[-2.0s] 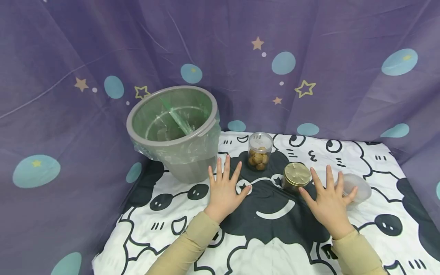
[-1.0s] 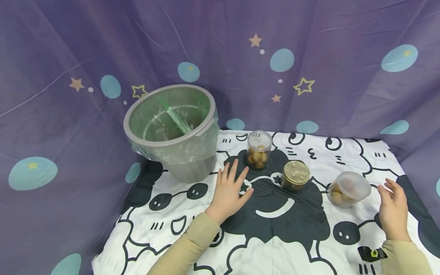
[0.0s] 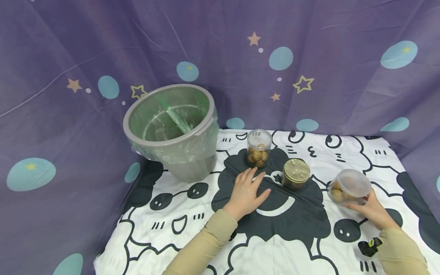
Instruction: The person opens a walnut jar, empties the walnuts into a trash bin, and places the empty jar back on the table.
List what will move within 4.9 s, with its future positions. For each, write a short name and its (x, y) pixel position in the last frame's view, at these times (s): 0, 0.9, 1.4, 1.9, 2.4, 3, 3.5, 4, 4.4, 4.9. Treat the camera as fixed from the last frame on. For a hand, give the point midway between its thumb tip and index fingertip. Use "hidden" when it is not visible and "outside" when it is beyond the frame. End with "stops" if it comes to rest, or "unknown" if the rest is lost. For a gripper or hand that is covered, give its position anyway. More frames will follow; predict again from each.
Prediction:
wide clear plastic jar: (345, 189) (338, 185) (321, 184) (307, 187) (293, 190) (284, 190) (282, 190) (280, 192) (278, 191) (275, 190)
round translucent jar lid: (354, 183) (340, 178) (321, 179) (305, 184) (289, 187) (278, 186) (276, 186) (274, 188) (272, 187) (269, 184)
bunch of brown walnuts: (338, 192) (333, 192) (318, 194) hidden hidden hidden hidden hidden hidden hidden
left hand: (262, 181) (277, 181) (279, 179) (281, 179) (282, 183) (284, 188) (281, 187) (279, 188) (276, 187) (271, 179)
right hand: (346, 191) (334, 185) (315, 184) (302, 188) (287, 189) (279, 188) (273, 189) (268, 192) (267, 191) (266, 189)

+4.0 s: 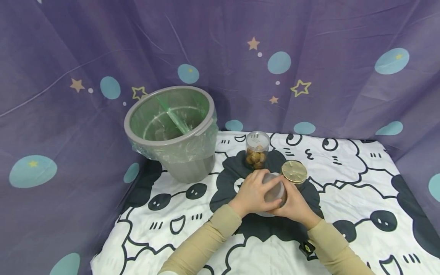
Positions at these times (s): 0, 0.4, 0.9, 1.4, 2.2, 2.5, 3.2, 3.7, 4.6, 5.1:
round translucent jar lid: (272, 187) (270, 186) (267, 183) (266, 184) (265, 185) (265, 186) (262, 189) (261, 191) (263, 191) (265, 191)
bunch of brown walnuts: hidden hidden hidden (276, 191) (275, 196) (274, 198) (274, 199) stops
left hand: (276, 189) (274, 187) (269, 179) (271, 184) (267, 186) (266, 183) (263, 194) (261, 195) (264, 188) (264, 183)

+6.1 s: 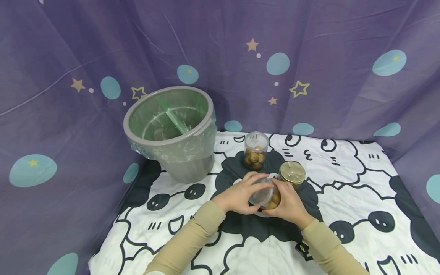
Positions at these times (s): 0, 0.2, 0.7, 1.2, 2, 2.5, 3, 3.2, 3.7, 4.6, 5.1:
wide clear plastic jar: (269, 196) (268, 196) (268, 195) (267, 197) (269, 195) (269, 194) (269, 193) (270, 194) (273, 191) (286, 184) (292, 182)
bunch of brown walnuts: (273, 201) (272, 201) (273, 200) (271, 201) (273, 199) (274, 198) (273, 198) (275, 198) (273, 191) (286, 186) (292, 183)
left hand: (261, 197) (261, 196) (262, 189) (262, 195) (260, 190) (259, 184) (257, 183) (256, 181) (254, 180) (257, 188) (264, 191)
right hand: (261, 196) (260, 196) (259, 196) (259, 197) (261, 195) (261, 195) (261, 195) (262, 195) (266, 192) (282, 187) (288, 184)

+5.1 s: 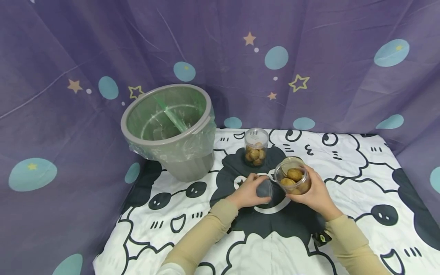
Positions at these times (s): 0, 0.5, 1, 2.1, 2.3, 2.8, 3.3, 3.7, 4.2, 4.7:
wide clear plastic jar: (293, 178) (298, 176) (301, 176) (303, 179) stops
round translucent jar lid: (265, 190) (262, 191) (253, 193) (247, 200) stops
bunch of brown walnuts: (293, 180) (298, 179) (301, 179) stops
left hand: (265, 188) (263, 190) (253, 191) (244, 200) (243, 201) (241, 200) (241, 198) (241, 187) (241, 167) (227, 147)
right hand: (289, 180) (293, 177) (296, 178) stops

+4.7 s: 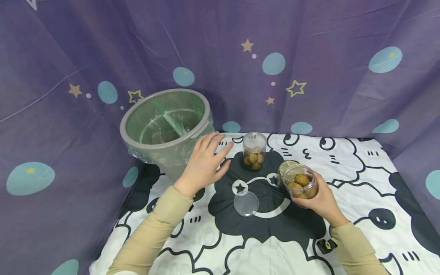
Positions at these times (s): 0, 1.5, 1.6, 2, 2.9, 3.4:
wide clear plastic jar: (300, 183) (303, 170) (302, 166) (297, 158) (263, 121) (236, 109)
bunch of brown walnuts: (300, 185) (303, 173) (302, 168) (297, 161) (265, 124) (241, 115)
left hand: (225, 151) (168, 142) stops
right hand: (295, 184) (296, 172) (296, 168) (292, 160) (259, 124) (233, 112)

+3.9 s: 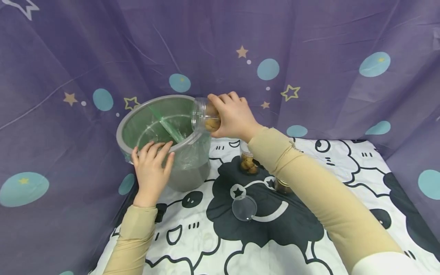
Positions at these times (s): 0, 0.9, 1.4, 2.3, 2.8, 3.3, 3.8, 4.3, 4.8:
wide clear plastic jar: (208, 115) (194, 118) (191, 116) (187, 118) (187, 116) (190, 116) (200, 113) (206, 115) (211, 119)
bunch of brown walnuts: (212, 120) (196, 124) (186, 129) (184, 132) (182, 133) hidden hidden hidden hidden
right hand: (205, 115) (189, 116) (187, 112) (178, 114) (176, 118) (185, 114) (194, 111) (200, 116) (209, 120)

